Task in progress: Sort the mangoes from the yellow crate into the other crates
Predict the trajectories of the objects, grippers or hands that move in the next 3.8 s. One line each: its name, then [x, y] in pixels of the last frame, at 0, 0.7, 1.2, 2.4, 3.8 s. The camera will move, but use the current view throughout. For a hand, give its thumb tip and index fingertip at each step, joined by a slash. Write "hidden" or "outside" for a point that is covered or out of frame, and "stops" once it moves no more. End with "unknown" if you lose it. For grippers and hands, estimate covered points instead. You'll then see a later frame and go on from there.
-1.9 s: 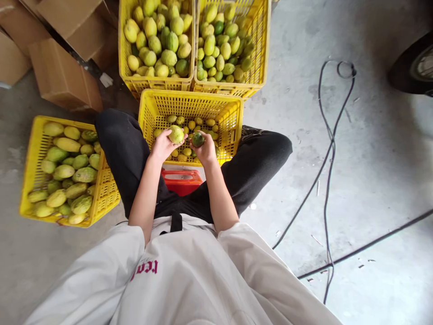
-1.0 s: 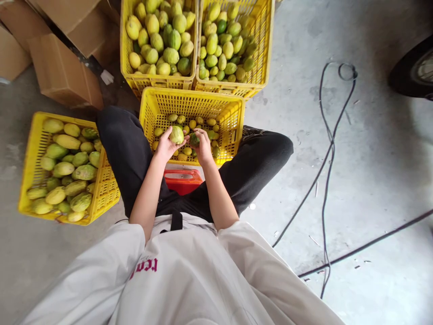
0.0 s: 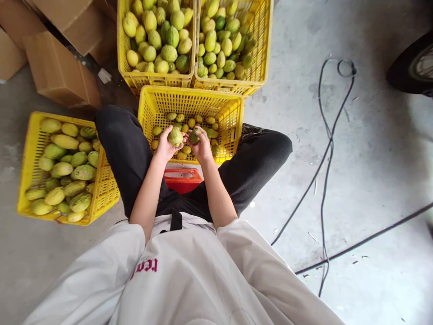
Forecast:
left hand: [172, 122]/[179, 125] [178, 127]/[179, 129] [176, 123]/[174, 124] [184, 129]/[179, 133] [176, 125]/[176, 127]

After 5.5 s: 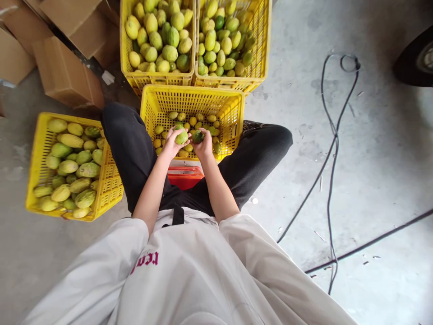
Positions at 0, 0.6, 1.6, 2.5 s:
pale yellow-green mango: [181, 136] [180, 137] [176, 142] [172, 133]
small dark green mango: hidden [199, 139] [197, 140] [195, 131]
left hand: [183, 128]/[179, 127] [182, 129]/[179, 126] [180, 131]/[173, 132] [169, 128]/[171, 126]

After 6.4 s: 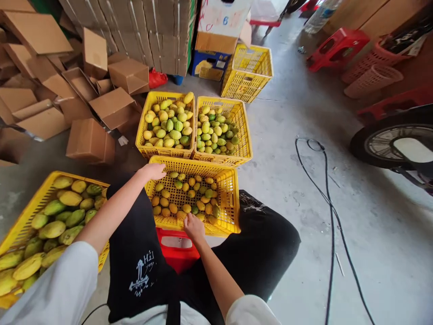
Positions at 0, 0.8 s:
right hand: [186, 218]/[185, 221] [184, 233]/[181, 234]

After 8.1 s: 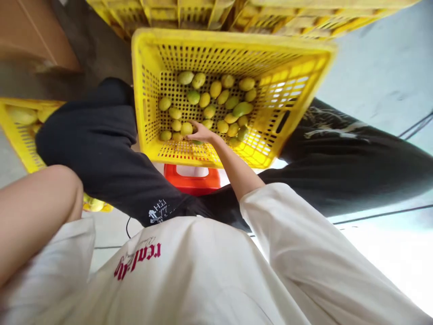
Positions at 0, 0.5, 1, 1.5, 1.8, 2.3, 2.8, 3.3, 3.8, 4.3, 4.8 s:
round bright yellow mango: [187, 129] [217, 154] [189, 147] [208, 151] [197, 133] [199, 144] [202, 142] [206, 137] [208, 155] [211, 153] [209, 149]
oval deep green mango: [196, 142] [227, 168] [227, 166] [234, 158] [241, 148] [240, 157] [244, 156] [245, 153] [238, 167] [247, 163] [246, 156]
right hand: [179, 138]/[180, 125] [202, 180]/[211, 124] [234, 175]/[219, 141] [221, 156]/[215, 128] [253, 147]/[229, 121] [252, 147]/[242, 139] [254, 148]/[248, 140] [270, 154]/[251, 136] [246, 153]/[241, 149] [255, 152]/[242, 147] [267, 150]/[248, 139]

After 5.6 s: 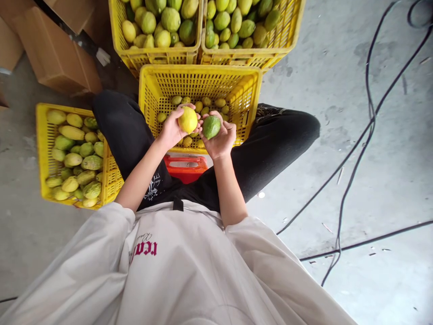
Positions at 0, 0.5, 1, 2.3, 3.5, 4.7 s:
oval deep green mango: [211, 126] [207, 130] [214, 123] [211, 128] [202, 133] [205, 128]
left hand: [186, 103]/[193, 104] [187, 99]/[191, 105] [183, 99]/[190, 101] [194, 113]/[190, 111] [191, 117]/[189, 118] [197, 118]/[195, 115]
right hand: [221, 112]/[213, 113] [209, 114]/[207, 118] [225, 111]/[215, 112] [209, 113]/[211, 120] [200, 117]/[204, 123] [212, 115]/[207, 117]

